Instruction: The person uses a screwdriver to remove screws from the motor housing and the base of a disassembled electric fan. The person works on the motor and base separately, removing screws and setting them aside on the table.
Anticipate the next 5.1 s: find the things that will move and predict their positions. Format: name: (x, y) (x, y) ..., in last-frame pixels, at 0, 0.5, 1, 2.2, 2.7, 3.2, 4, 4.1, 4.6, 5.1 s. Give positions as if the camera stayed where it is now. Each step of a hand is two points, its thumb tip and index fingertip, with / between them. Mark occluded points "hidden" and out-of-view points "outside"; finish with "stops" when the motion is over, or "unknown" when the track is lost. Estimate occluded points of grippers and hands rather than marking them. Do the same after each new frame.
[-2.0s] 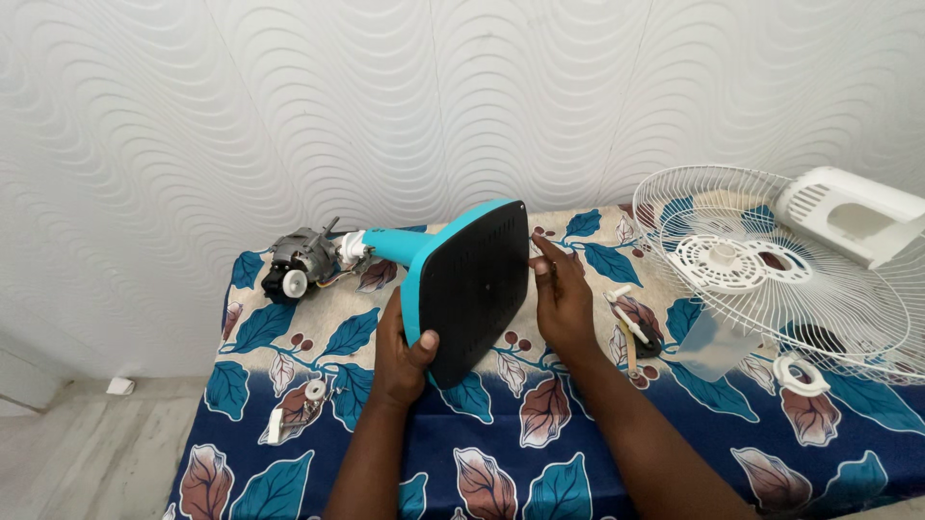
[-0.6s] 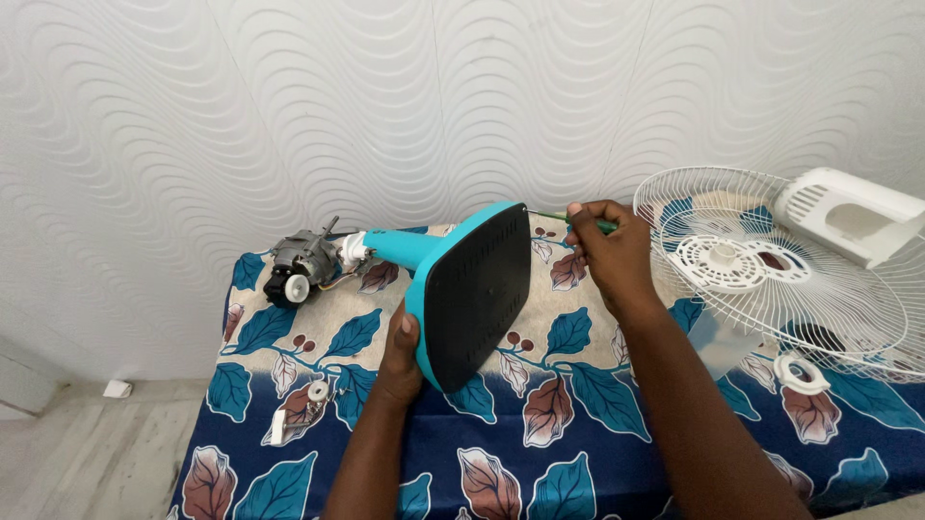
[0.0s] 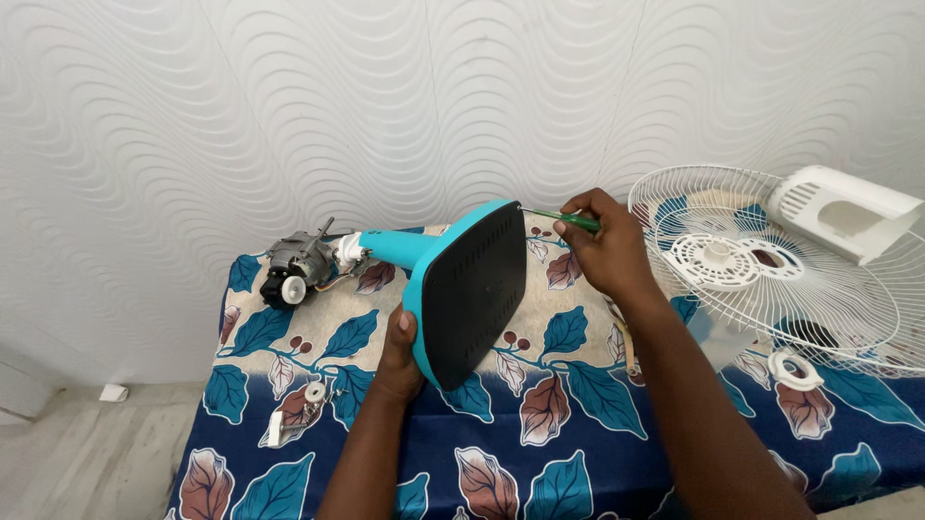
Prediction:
green-handled screwdriver: (568, 218) (565, 221) (554, 209) (530, 196) (527, 200) (541, 185) (546, 194) (540, 194) (536, 194) (546, 191)
right hand: (556, 224)/(565, 215) (552, 226)/(564, 215) (542, 215)/(545, 214) (522, 206)/(524, 216) (520, 212)/(521, 214) (535, 193)/(537, 204) (520, 211)/(522, 210) (522, 202)/(523, 215) (524, 206)/(525, 222) (522, 210)/(528, 216)

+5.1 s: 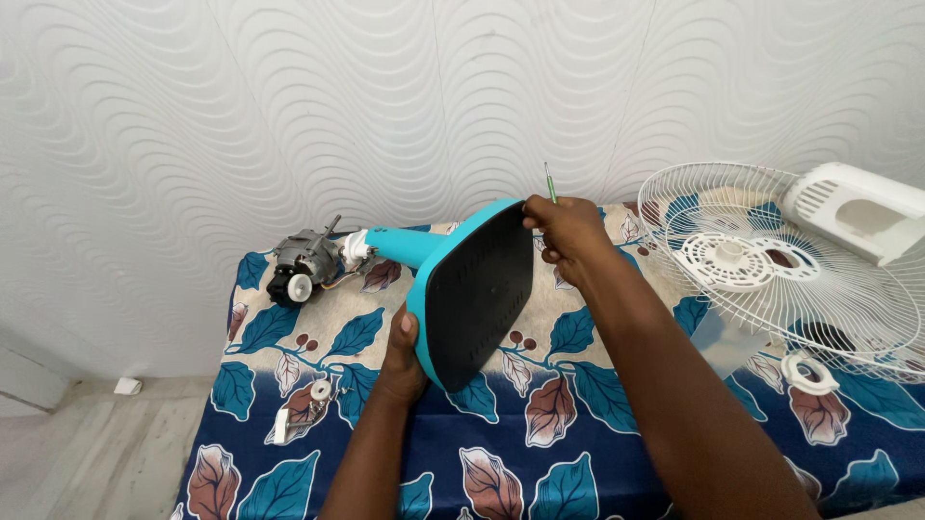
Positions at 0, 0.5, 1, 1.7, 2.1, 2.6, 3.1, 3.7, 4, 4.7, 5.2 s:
green-handled screwdriver: (552, 189) (540, 189) (542, 194) (547, 190) (556, 186) (563, 197) (576, 229) stops
left hand: (405, 320)/(448, 281) (399, 319)/(442, 280) (399, 319)/(443, 280) (404, 317)/(444, 278) (389, 302)/(441, 278) (392, 297)/(456, 290) (394, 289)/(451, 283) (400, 287)/(455, 286) (405, 289)/(454, 283) stops
right hand: (527, 208)/(533, 214) (520, 214)/(532, 209) (526, 204)/(528, 216) (529, 205)/(528, 218) (530, 207)/(531, 211) (557, 221)/(570, 207) (568, 230)/(572, 222) (568, 233)/(572, 227) (567, 233)/(571, 227) (575, 222)/(580, 235) (578, 220)/(582, 232)

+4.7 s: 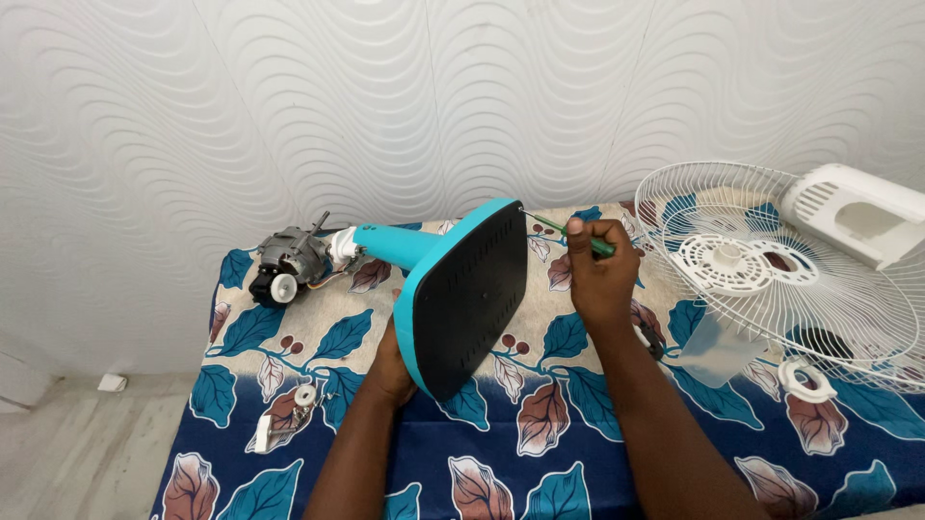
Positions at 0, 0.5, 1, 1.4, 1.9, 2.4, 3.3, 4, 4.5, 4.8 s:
green-handled screwdriver: (572, 234) (570, 232) (566, 232) (565, 225) (559, 226) (545, 194) (530, 217) (541, 216) (541, 215) (587, 226)
right hand: (572, 225)/(576, 239) (575, 223)/(578, 235) (563, 231)/(568, 224) (554, 228)/(563, 218) (536, 216)/(544, 217) (527, 204)/(528, 219) (521, 217)/(528, 201) (524, 219)/(528, 206) (549, 234)/(546, 223) (585, 224)/(585, 219)

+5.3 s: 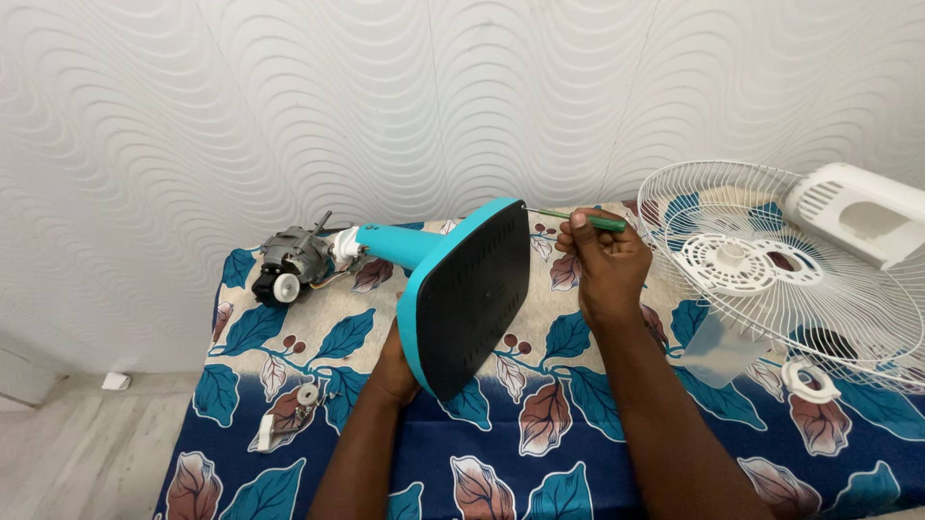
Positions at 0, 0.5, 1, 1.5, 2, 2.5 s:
right hand: (577, 217)/(577, 214) (576, 216)/(577, 210) (574, 215)/(575, 207) (577, 205)/(577, 203) (578, 191)/(576, 213) (567, 208)/(569, 218)

